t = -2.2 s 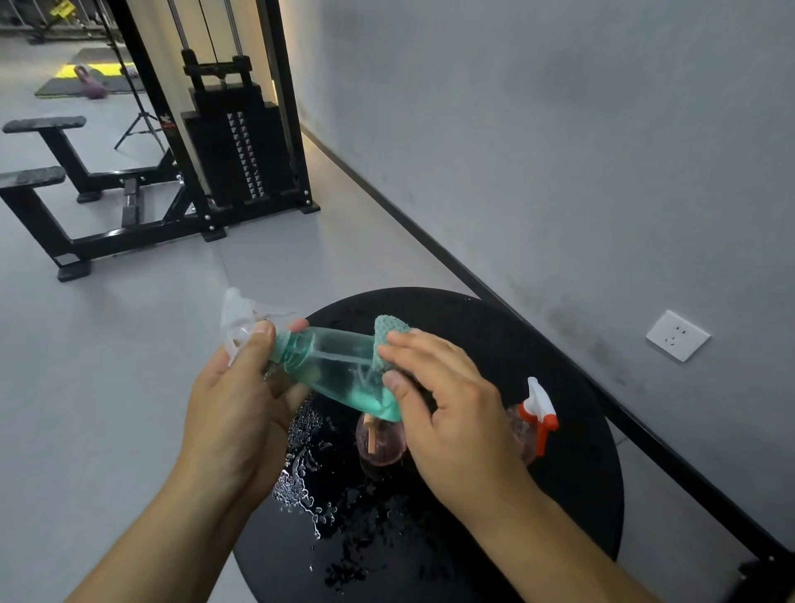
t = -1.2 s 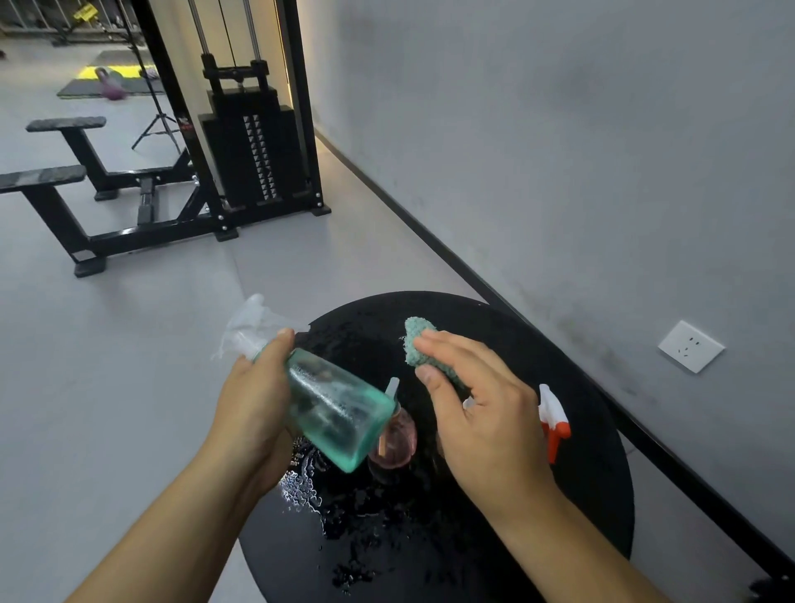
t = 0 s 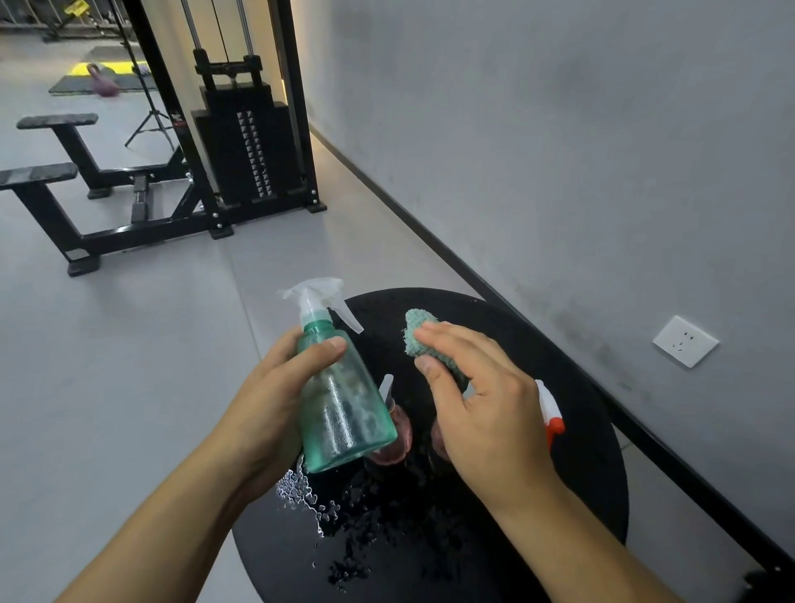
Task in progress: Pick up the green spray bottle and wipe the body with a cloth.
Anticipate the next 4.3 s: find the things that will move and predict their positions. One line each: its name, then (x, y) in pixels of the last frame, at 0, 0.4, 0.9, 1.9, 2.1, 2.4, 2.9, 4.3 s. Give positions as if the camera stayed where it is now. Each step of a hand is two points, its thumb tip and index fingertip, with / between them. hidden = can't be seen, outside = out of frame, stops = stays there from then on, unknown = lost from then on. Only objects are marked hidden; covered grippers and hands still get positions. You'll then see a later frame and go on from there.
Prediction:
green spray bottle: (335, 392) (341, 388) (347, 394) (367, 413) (368, 417) (367, 422) (367, 418) (358, 408)
left hand: (346, 354)/(347, 345) (338, 333)/(334, 304) (368, 371)/(365, 356) (394, 436)/(400, 389) (399, 443)/(401, 403) (398, 451)/(403, 415) (385, 444)/(398, 400) (379, 421)/(385, 395)
right hand: (428, 363)/(419, 329) (430, 360)/(424, 326) (440, 354)/(434, 320) (445, 369)/(423, 328) (432, 381)/(407, 338) (423, 382)/(397, 345) (445, 370)/(421, 334) (432, 385)/(407, 345)

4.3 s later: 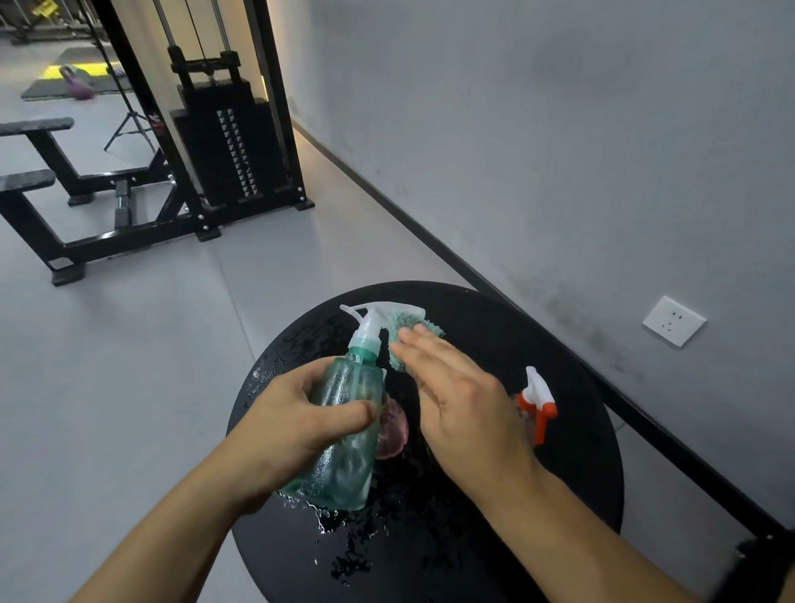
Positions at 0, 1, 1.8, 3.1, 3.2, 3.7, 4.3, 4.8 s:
green spray bottle: (349, 404) (344, 388) (343, 390) (345, 392) (346, 393) (347, 388) (323, 375) (329, 378)
green cloth: (407, 333) (421, 306) (394, 318) (406, 320) (396, 321) (427, 316) (434, 321) (429, 322)
left hand: (371, 415)/(376, 389) (385, 419)/(364, 351) (364, 435)/(360, 356) (370, 436)/(364, 360) (370, 436)/(366, 361) (373, 431)/(375, 357) (356, 373)/(317, 328) (350, 364)/(341, 333)
right hand: (423, 377)/(396, 339) (440, 343)/(425, 302) (422, 367)/(393, 324) (430, 357)/(412, 316) (422, 364)/(399, 324) (447, 336)/(436, 298) (456, 328)/(446, 294) (453, 331)/(443, 296)

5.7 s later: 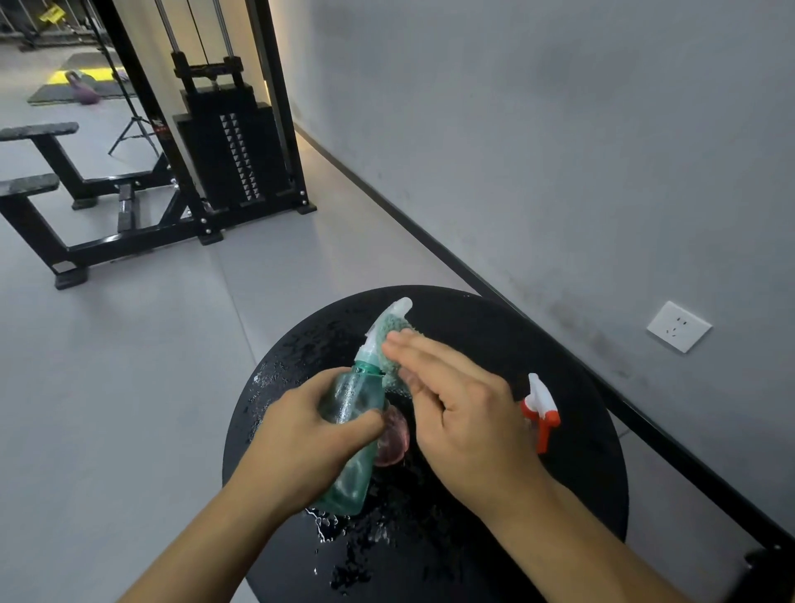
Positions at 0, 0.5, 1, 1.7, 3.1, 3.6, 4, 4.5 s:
green spray bottle: (354, 408) (351, 408) (357, 417) (356, 420) (340, 386) (374, 411) (370, 422) (358, 434)
green cloth: (395, 344) (388, 344) (396, 342) (390, 346) (417, 335) (421, 329) (417, 331) (395, 353)
left hand: (381, 418)/(380, 384) (381, 420)/(379, 382) (381, 429)/(380, 397) (374, 432)/(376, 406) (364, 397)/(350, 375) (394, 424)/(387, 408) (391, 451)/(389, 429) (376, 467)/(384, 440)
right hand: (417, 375)/(393, 338) (414, 380)/(387, 341) (420, 372)/(397, 335) (416, 378)/(389, 344) (439, 349)/(422, 314) (436, 358)/(419, 322) (435, 369)/(410, 333) (418, 388)/(387, 358)

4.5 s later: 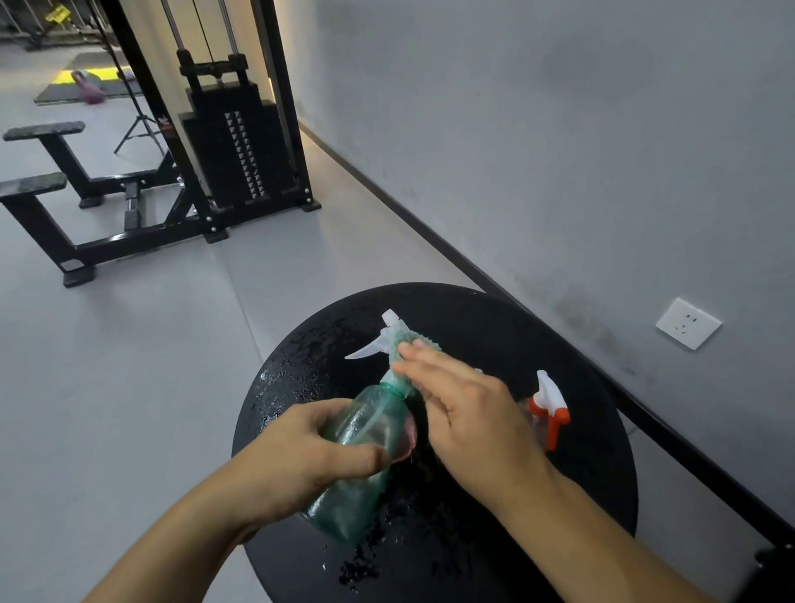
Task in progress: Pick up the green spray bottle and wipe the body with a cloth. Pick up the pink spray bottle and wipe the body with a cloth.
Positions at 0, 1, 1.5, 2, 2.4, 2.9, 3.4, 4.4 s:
green spray bottle: (369, 430) (365, 442) (365, 447) (362, 434) (338, 422) (273, 457) (279, 459) (309, 444)
green cloth: (405, 349) (407, 346) (404, 345) (413, 349) (422, 346) (423, 356) (421, 364) (423, 369)
left hand: (387, 463)/(394, 436) (387, 468)/(391, 448) (387, 474)/(385, 455) (392, 459)/(387, 435) (384, 430)/(374, 404) (335, 428)/(299, 391) (328, 436)/(287, 405) (336, 441)/(300, 414)
right hand: (428, 385)/(396, 355) (427, 386)/(396, 351) (424, 385)/(392, 348) (433, 383)/(402, 348) (440, 363)/(420, 330) (436, 366)/(421, 338) (436, 373)/(420, 346) (435, 379)/(421, 351)

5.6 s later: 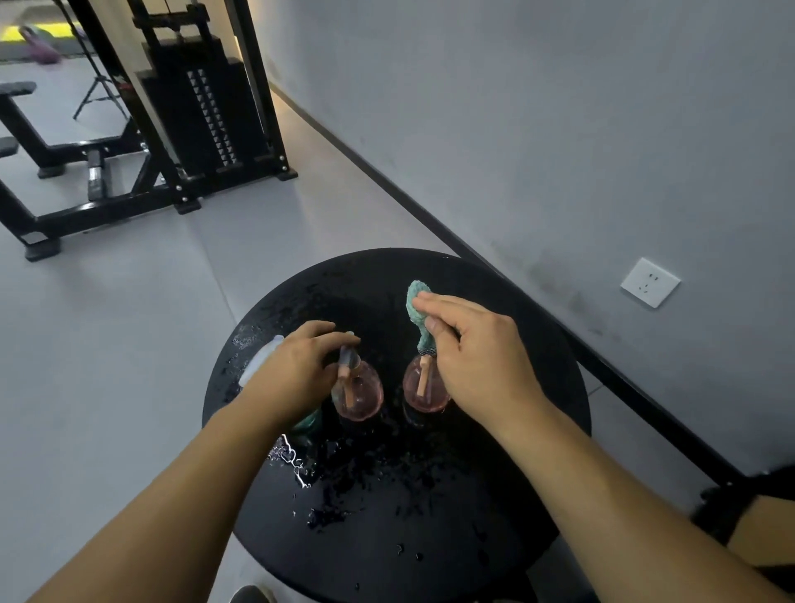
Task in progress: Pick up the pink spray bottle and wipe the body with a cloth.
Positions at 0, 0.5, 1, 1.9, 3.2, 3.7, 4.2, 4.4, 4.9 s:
green cloth: (420, 312) (417, 311) (416, 310) (379, 319) (372, 311) (355, 310) (375, 307) stops
pink spray bottle: (356, 387) (347, 402) (354, 399) (346, 325) (331, 311) (327, 319) (324, 304) (320, 306) (314, 300)
left hand: (341, 364)/(357, 338) (359, 365)/(330, 368) (357, 381)/(355, 382) (319, 291)/(331, 299) (298, 287)/(313, 297) (301, 290)/(319, 302) (283, 279)/(303, 295) (282, 281)/(303, 293) (272, 275)/(294, 289)
right hand: (435, 319)/(419, 291) (432, 319)/(418, 291) (429, 319)/(416, 291) (394, 329)/(376, 301) (389, 328)/(367, 284) (376, 348)/(349, 298) (395, 326)/(371, 281) (388, 329)/(362, 285) (392, 326)/(368, 280)

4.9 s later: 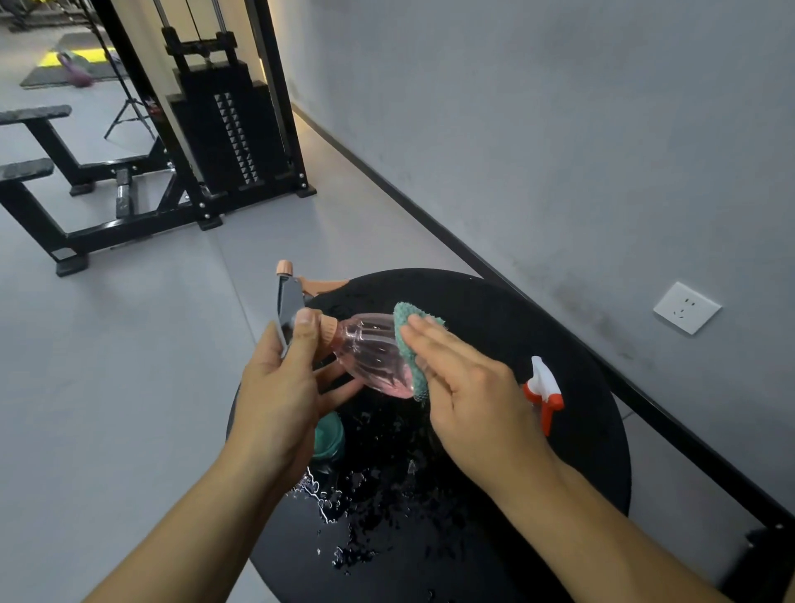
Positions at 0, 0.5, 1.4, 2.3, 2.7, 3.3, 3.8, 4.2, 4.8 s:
green cloth: (411, 342) (408, 345) (387, 352) (385, 359) (390, 356) (391, 361) (406, 351) (403, 351) (415, 339)
pink spray bottle: (363, 347) (367, 352) (349, 354) (368, 371) (374, 370) (371, 372) (371, 365) (371, 363) (370, 351)
left hand: (310, 311)/(331, 325) (315, 311)/(337, 323) (317, 315)/(331, 335) (348, 345)/(359, 346) (354, 345)/(369, 349) (348, 341)/(361, 347) (336, 338)/(354, 340) (333, 342)/(350, 339) (316, 328)/(333, 325)
right hand: (432, 364)/(407, 316) (430, 365)/(405, 320) (405, 380)/(384, 339) (408, 388)/(376, 346) (410, 386)/(381, 345) (410, 387)/(382, 343) (424, 375)/(396, 330) (420, 378)/(396, 332) (437, 359)/(413, 314)

